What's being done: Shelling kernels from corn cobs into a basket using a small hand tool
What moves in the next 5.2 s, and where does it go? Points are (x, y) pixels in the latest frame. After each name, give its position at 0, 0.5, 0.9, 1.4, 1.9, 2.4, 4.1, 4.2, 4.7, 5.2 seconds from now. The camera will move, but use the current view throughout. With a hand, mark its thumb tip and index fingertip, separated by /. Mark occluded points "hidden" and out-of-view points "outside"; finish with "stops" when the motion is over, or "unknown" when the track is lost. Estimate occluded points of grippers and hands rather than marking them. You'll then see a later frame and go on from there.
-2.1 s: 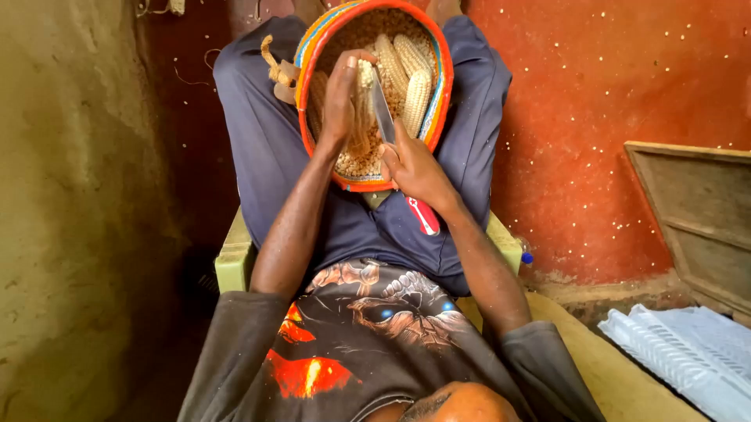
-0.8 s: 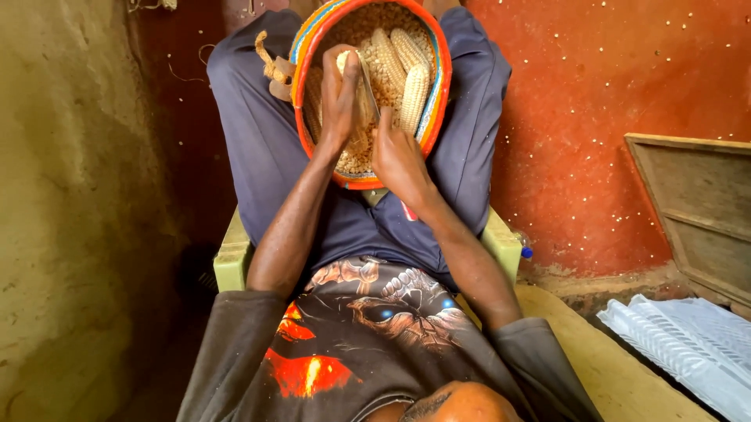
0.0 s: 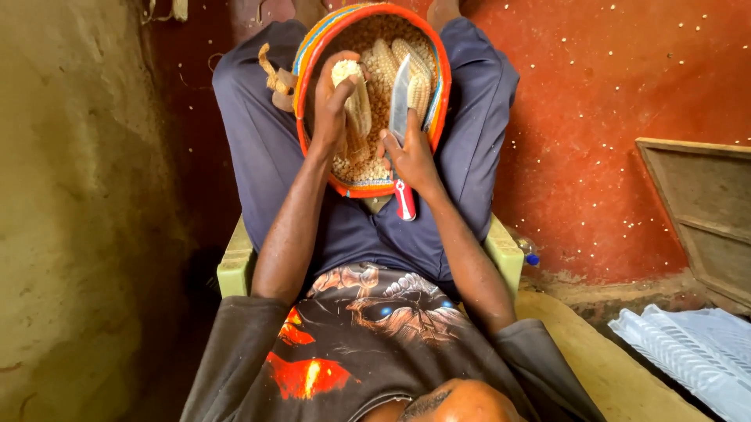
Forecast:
red-handled knife: (400, 137) (404, 149) (402, 151) (401, 154) (400, 156) (400, 137) (395, 166) stops
partly shelled corn cob: (353, 97) (356, 102) (355, 101) (355, 107) (354, 110) (357, 100) (344, 117) (344, 112) (373, 86) (386, 92)
left hand: (357, 77)/(358, 60) (363, 73)/(358, 57) (365, 89)/(353, 55) (362, 94)/(356, 61) (359, 75)/(357, 64) (368, 83)/(355, 59) (350, 86)/(347, 79) (354, 82)/(345, 74) (358, 75)/(367, 51) (371, 84)/(382, 52)
right hand: (381, 131)/(394, 129) (379, 134)/(382, 138) (378, 138)/(383, 140) (378, 138)/(382, 140) (378, 140)/(384, 139) (381, 130)/(395, 97) (587, 184)/(590, 201) (475, 109)/(497, 77) (363, 120)/(380, 84) (372, 114)/(377, 98)

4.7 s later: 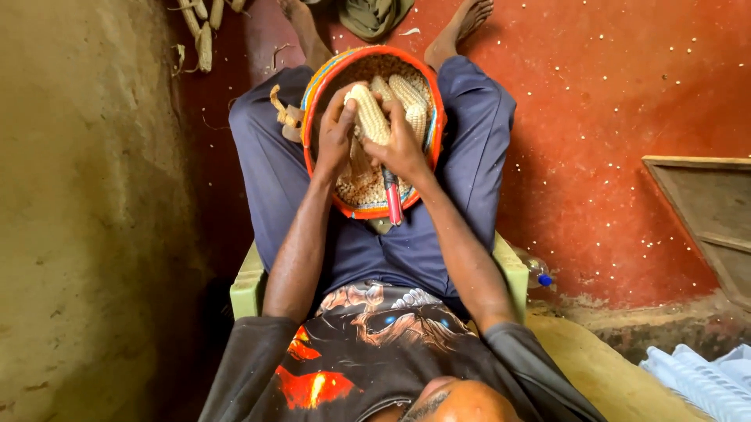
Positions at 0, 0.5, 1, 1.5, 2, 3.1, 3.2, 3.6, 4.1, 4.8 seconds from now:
partly shelled corn cob: (370, 115) (383, 120) (376, 131) (370, 130) (379, 133) (364, 148) (365, 145) (373, 141) (370, 145) (370, 129)
left hand: (355, 105)/(363, 85) (367, 112)/(376, 86) (363, 114)/(380, 100) (352, 106)/(367, 100) (365, 113)/(382, 94) (364, 114)/(367, 112) (360, 107)/(367, 108) (356, 107)/(382, 102) (355, 106)/(373, 108) (386, 122)/(373, 94)
right hand: (363, 146)/(377, 113) (371, 140)/(375, 126) (364, 153)/(369, 143) (358, 149)/(365, 140) (370, 133)/(365, 136) (359, 144)/(358, 155) (353, 144)/(356, 146) (372, 126)/(366, 121) (377, 132)/(367, 119) (388, 115)/(368, 117)

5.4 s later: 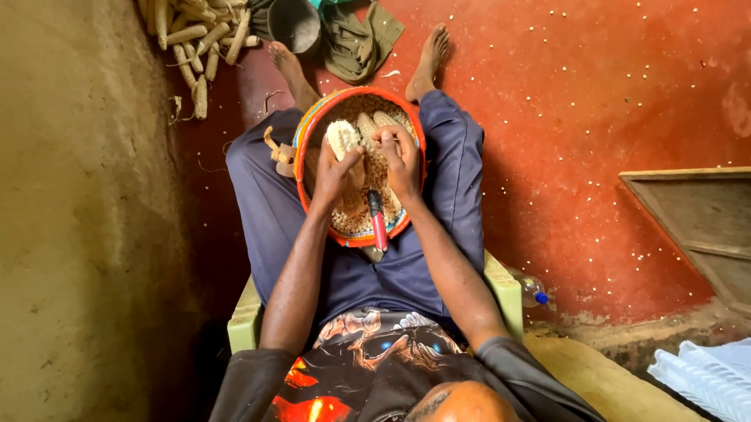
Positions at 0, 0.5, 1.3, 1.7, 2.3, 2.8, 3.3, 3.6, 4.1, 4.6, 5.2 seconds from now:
partly shelled corn cob: (346, 150) (362, 153) (354, 147) (365, 151) (350, 136) (359, 136) (366, 138) (361, 140) (369, 138) (380, 134) (376, 136)
left hand: (361, 147)/(344, 126) (364, 153)/(358, 128) (373, 159)/(355, 127) (373, 168)/(362, 122) (359, 152)/(357, 131) (372, 157)/(369, 134) (375, 163)/(374, 132) (373, 161)/(367, 136) (374, 169)/(372, 132) (380, 167)/(384, 142) (380, 163)/(378, 141)
right hand: (387, 131)/(375, 136) (379, 134)/(375, 126) (374, 134)/(368, 129) (376, 133)/(370, 131) (362, 117)/(353, 110) (367, 114)/(361, 126) (378, 113)/(366, 125) (375, 122)/(366, 122) (378, 126)/(358, 123) (390, 119)/(369, 125) (382, 122)/(370, 129)

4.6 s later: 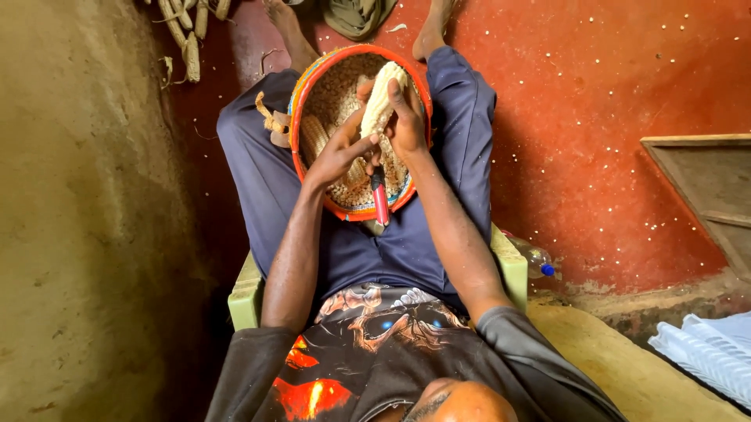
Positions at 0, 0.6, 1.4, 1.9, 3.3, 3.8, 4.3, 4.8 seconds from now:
partly shelled corn cob: (381, 101) (377, 102) (380, 101) (377, 106) (373, 112) (366, 113) (362, 113) (357, 120)
left hand: (381, 138)/(385, 109) (380, 134)/(379, 108) (376, 133)/(380, 127) (384, 134)/(373, 90) (370, 129)/(374, 132) (383, 135)/(372, 134) (380, 130)/(370, 138) (370, 124)/(370, 105)
right hand: (392, 83)/(369, 90) (383, 87)/(371, 94) (391, 83)/(372, 79) (384, 91)/(378, 75) (383, 92)/(370, 91) (375, 99)/(371, 81) (375, 98)/(358, 91) (370, 102)/(343, 100)

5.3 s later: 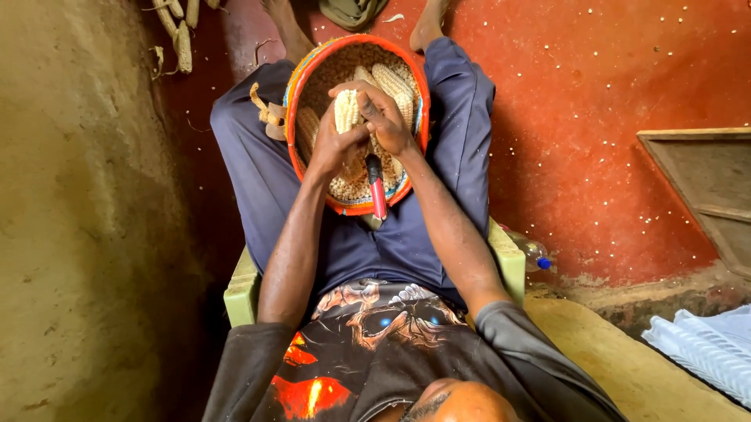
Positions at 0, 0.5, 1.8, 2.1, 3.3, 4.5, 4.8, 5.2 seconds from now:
partly shelled corn cob: (346, 115) (340, 120) (343, 128) (345, 130) (350, 139) (346, 139) stops
left hand: (370, 123)/(358, 103) (361, 118)/(351, 109) (359, 119)/(357, 119) (364, 121)/(359, 120) (350, 110)/(365, 107) (355, 107)/(354, 102) (356, 113)/(345, 110) (350, 102)/(344, 87)
right hand: (360, 88)/(334, 78) (367, 84)/(339, 80) (369, 81)/(348, 90) (367, 83)/(348, 90) (366, 81)/(352, 90) (366, 81)/(353, 88) (365, 82)/(351, 91) (351, 98)/(339, 81)

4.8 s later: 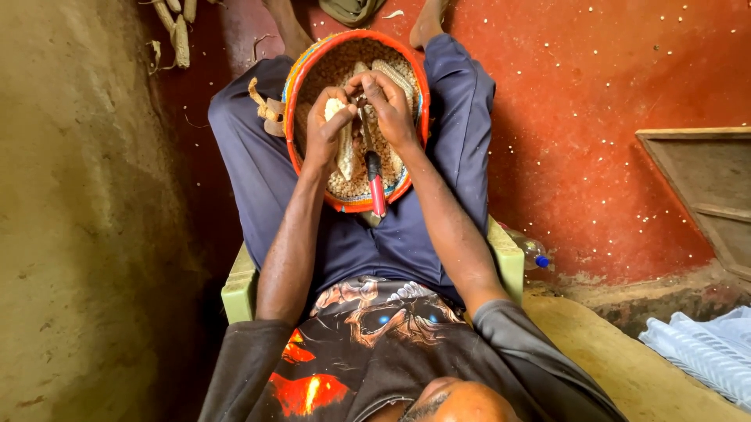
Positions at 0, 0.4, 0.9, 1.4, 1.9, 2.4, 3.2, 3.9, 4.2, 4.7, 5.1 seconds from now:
partly shelled corn cob: (340, 136) (342, 136) (343, 139) (347, 120) (339, 111) (344, 109) (344, 111) (358, 105) stops
left hand: (356, 109)/(344, 106) (349, 98)/(343, 83) (331, 87)/(330, 73) (350, 102)/(361, 98) (359, 103)/(349, 98) (360, 102)/(354, 91) (362, 107)/(351, 91) (369, 117)/(371, 104) (371, 121)/(366, 101) (374, 126)/(370, 100) (373, 125)/(369, 92)
right hand: (364, 78)/(350, 87) (350, 94)/(338, 77) (342, 122)/(330, 93) (355, 101)/(345, 76) (368, 79)/(355, 71) (374, 72)/(362, 69) (361, 85)/(351, 74) (364, 88)/(355, 71) (360, 93)/(349, 72) (361, 91)/(348, 75) (365, 85)/(348, 68)

